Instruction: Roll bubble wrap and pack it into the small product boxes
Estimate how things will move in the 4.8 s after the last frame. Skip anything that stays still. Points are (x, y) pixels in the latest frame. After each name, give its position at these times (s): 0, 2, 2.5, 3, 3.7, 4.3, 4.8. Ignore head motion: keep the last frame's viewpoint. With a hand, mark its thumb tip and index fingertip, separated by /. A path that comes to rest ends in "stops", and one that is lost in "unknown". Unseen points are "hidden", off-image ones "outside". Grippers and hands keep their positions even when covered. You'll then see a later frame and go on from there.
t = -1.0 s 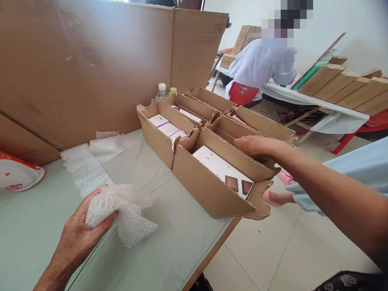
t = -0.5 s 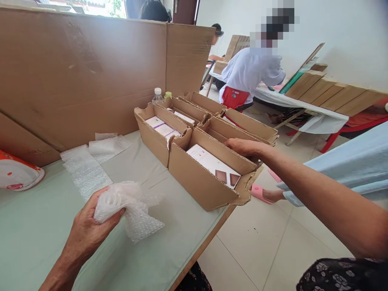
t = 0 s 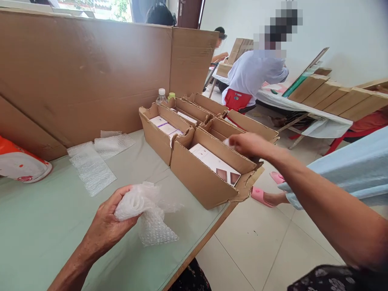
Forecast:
crumpled bunch of bubble wrap: (144, 210) (92, 152) (91, 149) (79, 154) (77, 152) stops
small folded bubble wrap piece: hidden hidden hidden (96, 96) hidden hidden (34, 147)
bubble wrap strip: (91, 167) (91, 167) (91, 167) (91, 167) (38, 196) (42, 160) (39, 179)
left hand: (140, 205)/(138, 188) (93, 169)/(83, 157) (94, 170)/(87, 158) (67, 166)/(58, 159) (21, 213)/(12, 206) outside/(0, 210) (2, 222)/(6, 217)

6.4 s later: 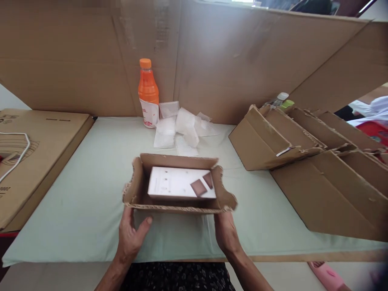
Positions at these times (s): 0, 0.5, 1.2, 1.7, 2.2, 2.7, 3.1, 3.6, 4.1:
cardboard box with white product carton: (179, 188) (144, 149) stops
bubble wrap strip: (165, 133) (165, 133) (165, 133) (165, 133) (165, 133) (165, 133) (190, 104) (194, 193) (190, 194)
short bubble wrap sheet: hidden hidden (203, 190) (203, 202) (224, 172) (208, 130) stops
left hand: (148, 214)/(139, 196) (135, 170)/(124, 169) (130, 178)/(111, 167) (175, 230)/(190, 212) (177, 210)/(186, 200) (180, 198)/(186, 192) (179, 196)/(185, 191) (190, 241)/(193, 212) (180, 219)/(180, 199)
right hand: (216, 200)/(206, 187) (190, 153)/(185, 154) (213, 204)/(210, 198) (213, 219)/(206, 212) (233, 170)/(227, 167) (184, 141)/(174, 136) (200, 108)/(194, 111) (226, 228)/(218, 229) (215, 222)/(214, 207)

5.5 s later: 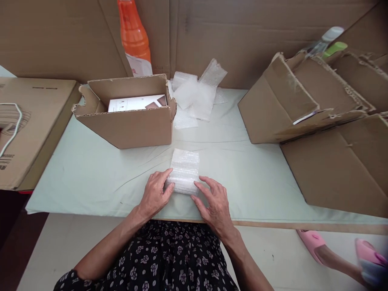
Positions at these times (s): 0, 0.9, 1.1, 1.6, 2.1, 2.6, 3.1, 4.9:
cardboard box with white product carton: (129, 113) (129, 113) (129, 113) (129, 113) (129, 113) (129, 113) (129, 113) (91, 128)
bubble wrap strip: (184, 174) (183, 173) (179, 180) (181, 188) (140, 148) (98, 105) (94, 104) (94, 104)
left hand: (171, 182)/(174, 170) (171, 185)/(166, 168) (179, 187)/(178, 172) (173, 197)/(176, 173) (108, 145)/(83, 127) (119, 148)/(102, 131) (116, 149)/(102, 134) (96, 159)/(70, 149)
right hand: (194, 193)/(192, 182) (189, 180)/(187, 171) (186, 190)/(183, 181) (182, 185)/(180, 178) unknown

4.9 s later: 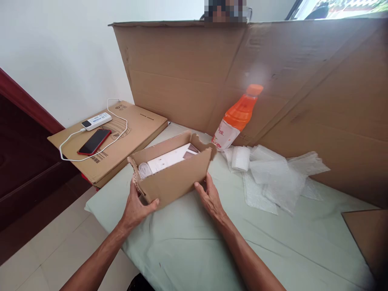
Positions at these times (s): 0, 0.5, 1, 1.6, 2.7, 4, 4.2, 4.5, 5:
cardboard box with white product carton: (172, 170) (142, 118) (148, 114) (153, 110) stops
cardboard box with purple-edged tissue packs: (369, 238) (369, 238) (369, 238) (369, 238) hidden (200, 198) (197, 197) (198, 193) (217, 193)
long bubble wrap strip: (241, 158) (241, 158) (241, 158) (241, 158) (241, 158) (244, 161) (265, 156) (294, 228) (306, 236)
left hand: (157, 198)/(142, 174) (139, 143)/(115, 124) unknown
right hand: (195, 181)/(198, 167) (176, 176)/(175, 164) (178, 177)/(173, 171) (181, 199)/(180, 194) unknown

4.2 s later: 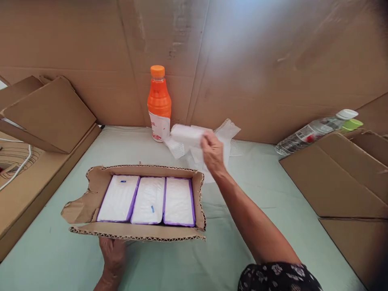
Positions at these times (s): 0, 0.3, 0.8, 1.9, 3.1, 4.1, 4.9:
cardboard box with purple-edged tissue packs: (141, 202) (136, 200) (146, 197) (167, 188) stops
long bubble wrap strip: (189, 135) (221, 189) (227, 192) (216, 206) (187, 248) (202, 243) (175, 242)
left hand: (129, 225)/(117, 209) (125, 223)/(111, 206) (133, 217)/(123, 208) (185, 263)/(171, 228) (140, 273)/(143, 246) outside (153, 247)/(153, 221)
right hand: (197, 139)/(191, 139) (243, 195)/(239, 202) (188, 224)/(187, 201) (243, 210)/(242, 201) (231, 265)/(227, 245) (262, 261)/(264, 255) (187, 256)/(183, 245)

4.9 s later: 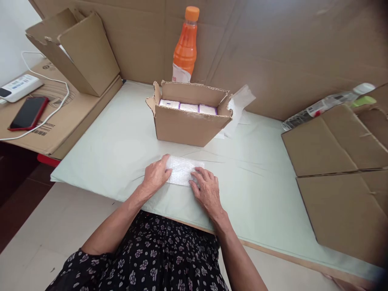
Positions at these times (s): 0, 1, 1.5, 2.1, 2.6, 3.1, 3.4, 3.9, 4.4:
cardboard box with purple-edged tissue packs: (190, 115) (190, 115) (190, 115) (190, 115) (192, 113) (172, 146) (174, 143) (38, 114) (29, 94)
long bubble wrap strip: (184, 171) (183, 172) (195, 92) (193, 103) (169, 146) stops
left hand: (168, 169)/(168, 156) (163, 168)/(162, 163) (164, 91)/(173, 96) (184, 95)/(173, 102) (166, 116)/(156, 97) (142, 171)/(124, 144) (144, 168)/(121, 130) (50, 143)/outside (50, 113)/outside
right hand: (191, 179)/(189, 173) (204, 180)/(198, 177) (221, 95)/(214, 100) (208, 98)/(217, 108) (211, 126)/(217, 116) (196, 157)/(198, 149) (191, 158)/(194, 155) (127, 143)/(126, 120) (141, 147)/(137, 135)

